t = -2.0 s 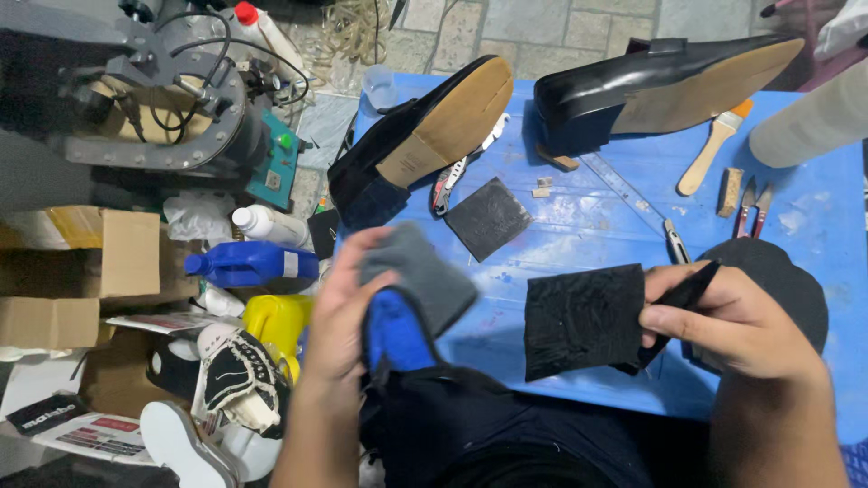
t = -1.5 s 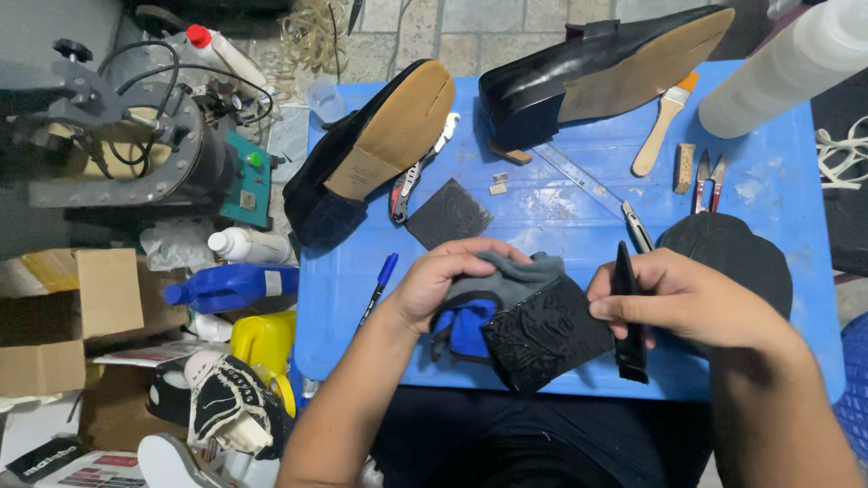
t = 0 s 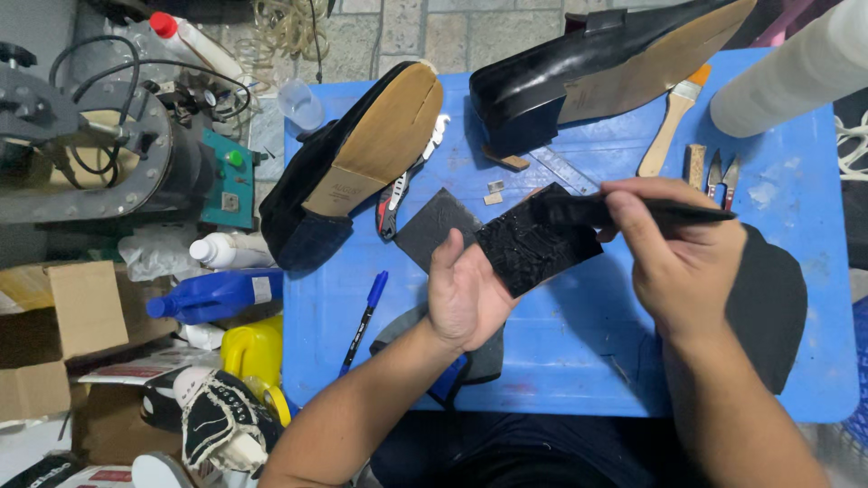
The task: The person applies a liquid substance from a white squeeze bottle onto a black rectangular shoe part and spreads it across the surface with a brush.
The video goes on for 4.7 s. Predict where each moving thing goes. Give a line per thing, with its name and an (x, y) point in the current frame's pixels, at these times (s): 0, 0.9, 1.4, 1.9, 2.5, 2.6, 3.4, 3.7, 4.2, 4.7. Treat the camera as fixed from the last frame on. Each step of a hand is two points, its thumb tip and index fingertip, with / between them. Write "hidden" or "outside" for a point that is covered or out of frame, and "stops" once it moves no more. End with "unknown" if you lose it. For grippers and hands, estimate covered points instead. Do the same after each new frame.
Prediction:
black rectangular rubber shoe piece: (537, 240) (530, 234) (521, 226) (525, 227) (526, 229) (526, 230) (528, 233) (550, 247) (543, 254) (533, 246)
black flat brush: (631, 211) (668, 207) (630, 219) (584, 248) (653, 283) (667, 282) (555, 263) (580, 291) (593, 261) (652, 218)
left hand: (449, 226)/(542, 204) (449, 230)/(527, 193) (436, 235)/(513, 185) (429, 228)/(528, 198) (413, 217)/(513, 183) (414, 217)/(514, 183) (424, 224)/(528, 200) (413, 222)/(534, 201) (407, 235)/(534, 217) (414, 237)/(524, 208)
right hand: (622, 198)/(617, 191) (658, 198)/(650, 188) (626, 207)/(619, 202) (566, 258)/(564, 227) (665, 302)/(615, 266) (673, 302)/(625, 265) (554, 275)/(534, 239) (580, 304)/(548, 269) (569, 261)/(575, 235) (662, 235)/(667, 212)

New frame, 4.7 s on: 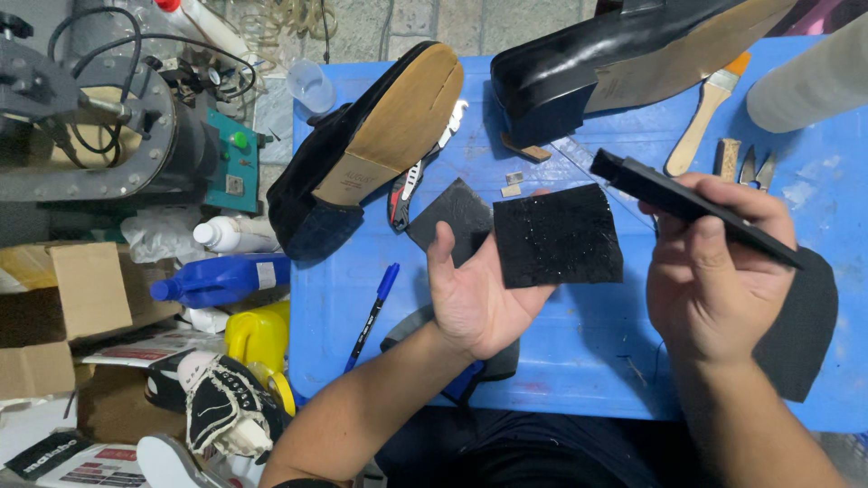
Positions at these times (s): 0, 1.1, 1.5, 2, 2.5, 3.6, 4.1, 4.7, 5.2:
black rectangular rubber shoe piece: (557, 236) (542, 248) (543, 262) (540, 258) (539, 256) (527, 239) (513, 228) (513, 223) (506, 232)
black flat brush: (694, 209) (592, 270) (593, 297) (583, 301) (615, 238) (600, 260) (603, 257) (652, 239) (575, 326)
left hand: (430, 222)/(548, 194) (426, 209)/(557, 184) (428, 213)/(563, 192) (417, 210)/(565, 191) (420, 209)/(568, 193) (413, 208)/(556, 180) (413, 220)/(524, 163) (421, 211)/(526, 165) (386, 216)/(514, 173)
right hand: (706, 229)/(711, 203) (569, 273)/(568, 244) (571, 299)/(559, 264) (583, 313)/(561, 279) (602, 242)/(607, 217) (596, 256)/(601, 237) (589, 256)/(596, 232) (625, 230)/(641, 208) (547, 322)/(550, 290)

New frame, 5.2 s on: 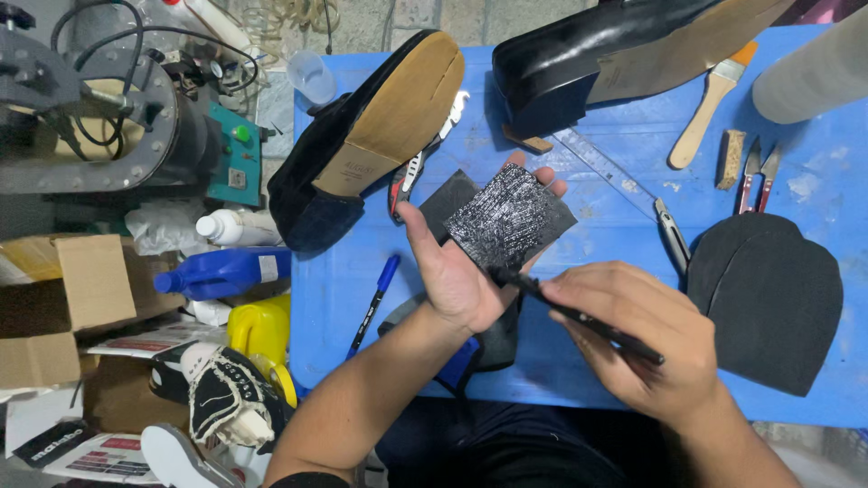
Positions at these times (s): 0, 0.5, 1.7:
black rectangular rubber shoe piece: (509, 221) (503, 221) (534, 243)
black flat brush: (576, 314) (590, 308) (678, 258)
left hand: (387, 204)/(517, 161) (384, 212)/(513, 151) (413, 215)/(569, 184)
right hand: (549, 311)/(552, 278) (579, 316)/(574, 286) (654, 254)/(672, 238)

